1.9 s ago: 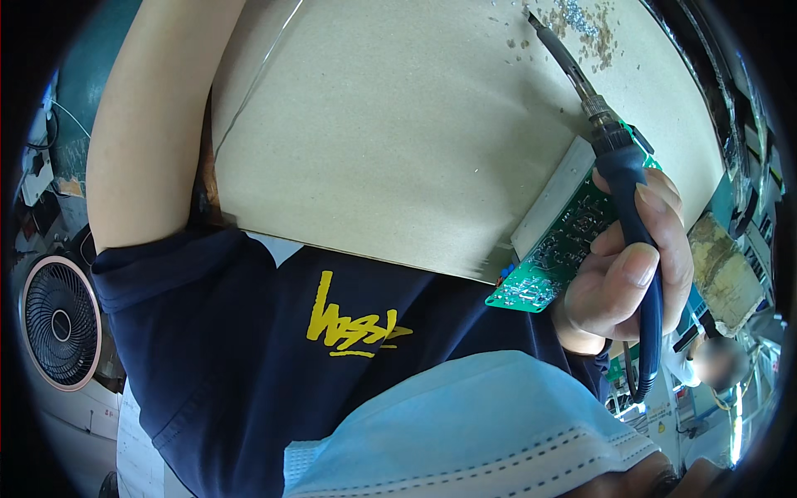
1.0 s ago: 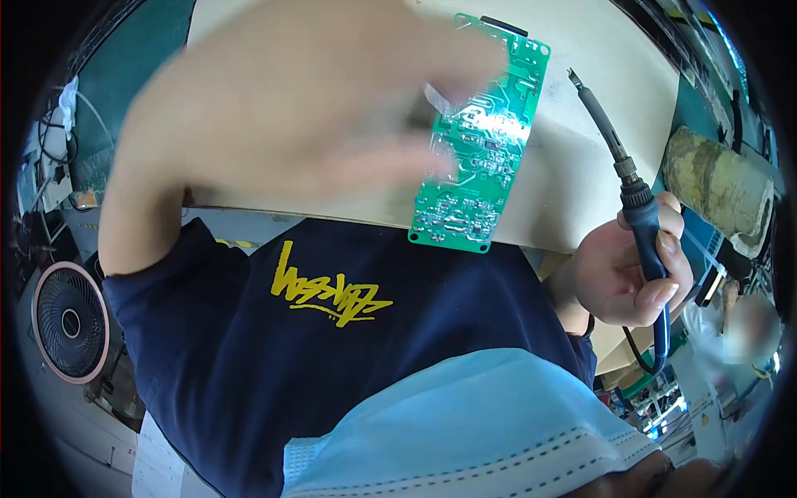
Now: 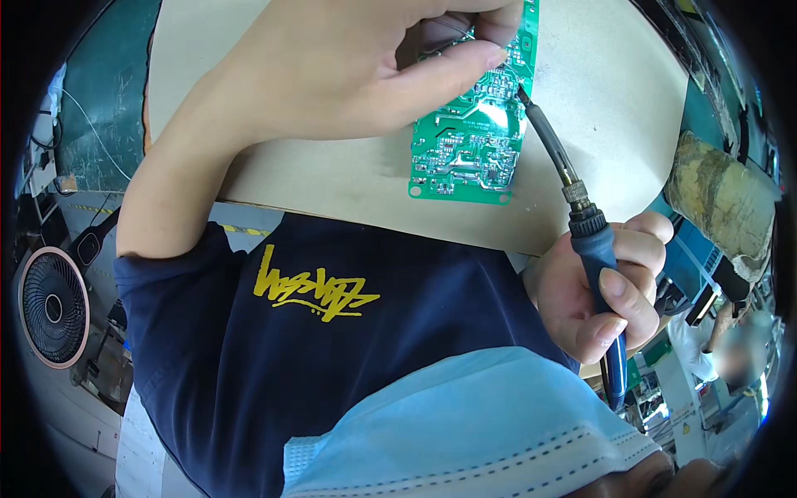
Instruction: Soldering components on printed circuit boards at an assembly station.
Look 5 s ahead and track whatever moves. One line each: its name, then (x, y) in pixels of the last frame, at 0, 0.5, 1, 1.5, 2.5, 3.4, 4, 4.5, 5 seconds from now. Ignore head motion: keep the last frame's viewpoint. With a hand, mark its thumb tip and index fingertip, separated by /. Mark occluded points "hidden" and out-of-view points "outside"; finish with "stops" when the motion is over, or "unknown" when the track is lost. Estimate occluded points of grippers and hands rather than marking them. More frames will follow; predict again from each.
blue-handled soldering iron: (593, 244) (583, 241) (588, 239) (596, 238) (599, 241) (614, 244) (615, 133) (697, 201) (680, 189)
green circuit board: (479, 100) (465, 100) (476, 103) (491, 107) (494, 106) (512, 109) (487, 97) (501, 71) hidden
thin silver solder wire: (453, 39) (446, 34) (462, 44) (481, 47) (477, 44) (492, 46) (251, 144) (152, 43) hidden
left hand: (482, 54)/(480, 38) (465, 60)/(463, 47) (481, 67)/(482, 60) (494, 70)/(501, 61) (494, 69)/(499, 60) (503, 76)/(512, 69) outside (453, 106)/(432, 37) unknown
right hand: (605, 338)/(607, 275) (597, 345)/(601, 278) (604, 338)/(609, 276) (610, 334)/(615, 274) (607, 330)/(607, 273) (616, 336)/(623, 289) (562, 246)/(608, 134) (662, 275)/(698, 203) (643, 259)/(666, 193)

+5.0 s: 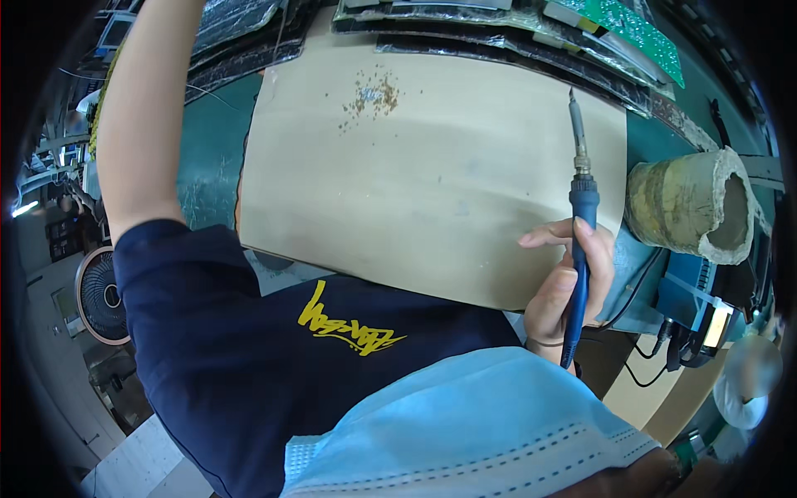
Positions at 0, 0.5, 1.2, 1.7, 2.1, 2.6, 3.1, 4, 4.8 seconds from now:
blue-handled soldering iron: (584, 205) (582, 201) (569, 200) (568, 197) (565, 197) (686, 300) (513, 190) (444, 177) (380, 136)
green circuit board: hidden hidden hidden hidden hidden (186, 26) (401, 171) (437, 198) (397, 203)
thin silver solder wire: (212, 96) (299, 48) (239, 44) (212, 45) hidden hidden hidden hidden (264, 172)
left hand: outside outside outside outside outside (147, 38)/(167, 32) (340, 152)/(395, 156) (360, 115)/(344, 95) (310, 106)/(301, 110)
right hand: (562, 277)/(576, 216) (565, 275)/(577, 217) (566, 280)/(577, 220) (563, 274)/(569, 213) (558, 268)/(571, 216) (663, 306)/(694, 287) (468, 264)/(502, 200) (413, 240)/(417, 196) (372, 156)/(397, 120)

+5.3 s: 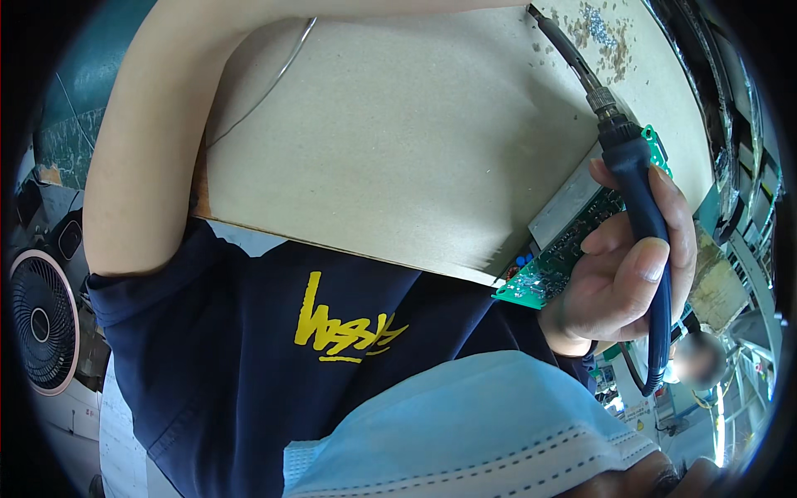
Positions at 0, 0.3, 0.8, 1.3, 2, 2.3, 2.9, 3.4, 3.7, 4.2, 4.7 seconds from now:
blue-handled soldering iron: (628, 164) (623, 161) (624, 160) (674, 253) (653, 314) (640, 312) (633, 312) (633, 310) (633, 310) (633, 310) hidden
green circuit board: (575, 227) (573, 228) (571, 227) (594, 230) (609, 184) (625, 238) (615, 229) stops
thin silver solder wire: (281, 72) (282, 73) (283, 68) (294, 134) hidden hidden (636, 180) (633, 183) stops
left hand: outside outside outside outside (526, 270)/(582, 249) (614, 238)/(648, 219) (632, 191)/(645, 196) (626, 196)/(642, 201) stops
right hand: (658, 254)/(646, 150) (656, 251)/(641, 147) (638, 248)/(633, 148) (680, 343)/(694, 249) (643, 367)/(667, 329) (633, 369)/(651, 329) (627, 367)/(639, 327) stops

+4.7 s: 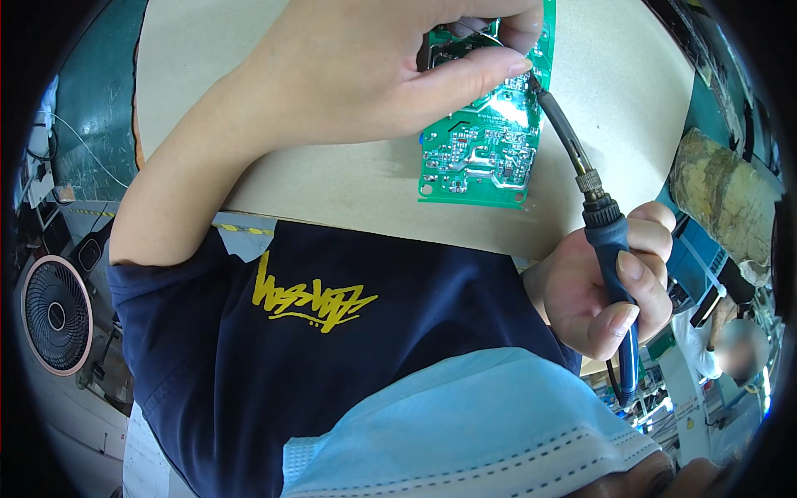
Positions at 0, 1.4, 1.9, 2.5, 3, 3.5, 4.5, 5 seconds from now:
blue-handled soldering iron: hidden (622, 239) (602, 243) (597, 241) (721, 263) (729, 300) (677, 178) (671, 162)
green circuit board: (491, 102) (491, 100) (492, 100) (491, 99) (495, 93) (493, 84) hidden hidden
thin silver solder wire: (483, 35) (475, 31) (469, 29) (468, 24) (463, 13) hidden hidden hidden
left hand: (492, 56)/(498, 45) (491, 57)/(502, 47) (480, 55)/(490, 45) (485, 50)/(494, 40) (476, 35)/(481, 25) outside unknown

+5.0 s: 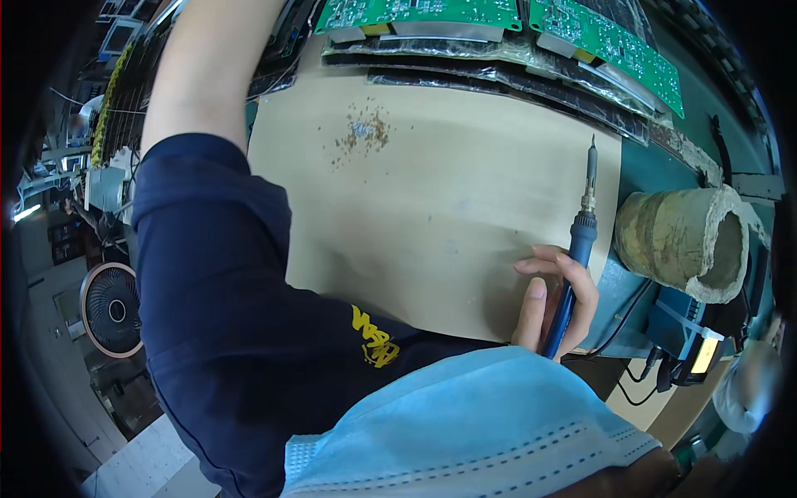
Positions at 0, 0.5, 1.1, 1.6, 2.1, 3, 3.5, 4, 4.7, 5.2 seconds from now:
blue-handled soldering iron: (583, 237) (580, 238) (584, 242) (577, 236) (574, 230) (485, 208) (445, 205) (451, 186) (420, 174) (415, 174)
green circuit board: hidden hidden hidden hidden hidden (446, 250) (415, 245) (423, 252) (405, 248) (402, 250)
thin silver solder wire: hidden (271, 63) (234, 67) (194, 93) (220, 120) hidden hidden (266, 198) stops
left hand: outside outside (200, 8)/(186, 15) (201, 36)/(185, 35) (214, 1)/(210, 4) (435, 208)/(448, 248) (372, 170)/(370, 155) (326, 125)/(319, 128) (326, 131)/(319, 138) (329, 133)/(322, 142)
right hand: (535, 282)/(560, 255) (542, 289)/(562, 259) (548, 295)/(566, 267) (545, 288)/(564, 258) (547, 276)/(562, 249) (439, 256)/(469, 210) (418, 256)/(420, 218) (472, 210)/(481, 165) (415, 193)/(445, 161) (413, 188)/(438, 160)

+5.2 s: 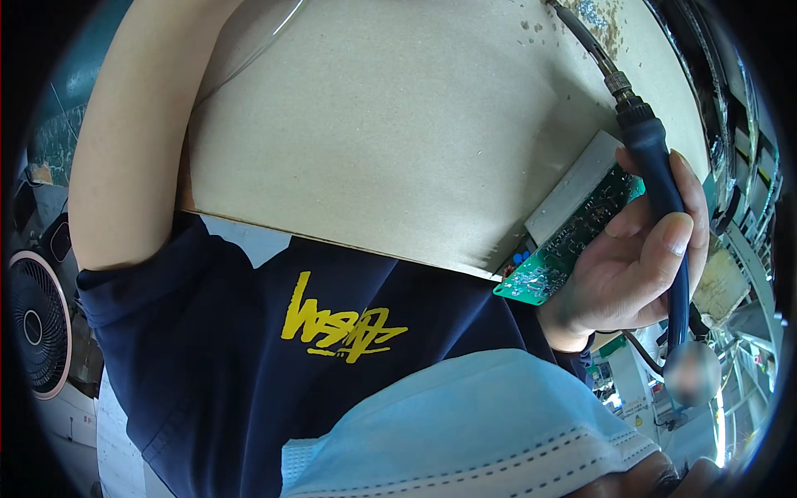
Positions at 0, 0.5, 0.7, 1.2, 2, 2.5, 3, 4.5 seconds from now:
blue-handled soldering iron: (645, 144) (645, 142) (645, 142) (662, 180) (652, 286) (634, 300) stops
green circuit board: (573, 224) (574, 224) (574, 224) (577, 227) (588, 185) (615, 219) stops
thin silver solder wire: (264, 47) (263, 45) (264, 44) (266, 39) hidden hidden (625, 164) (621, 171)
left hand: outside outside outside outside (515, 281)/(567, 258) (630, 182)/(640, 184) (622, 183)/(632, 185) (618, 189)/(627, 187)
right hand: (688, 220)/(669, 147) (688, 222)/(667, 137) (690, 224)/(669, 139) (701, 269)/(687, 175) (662, 331)/(674, 296) (636, 358)/(650, 323) (640, 351)/(648, 319) (636, 350)/(646, 316)

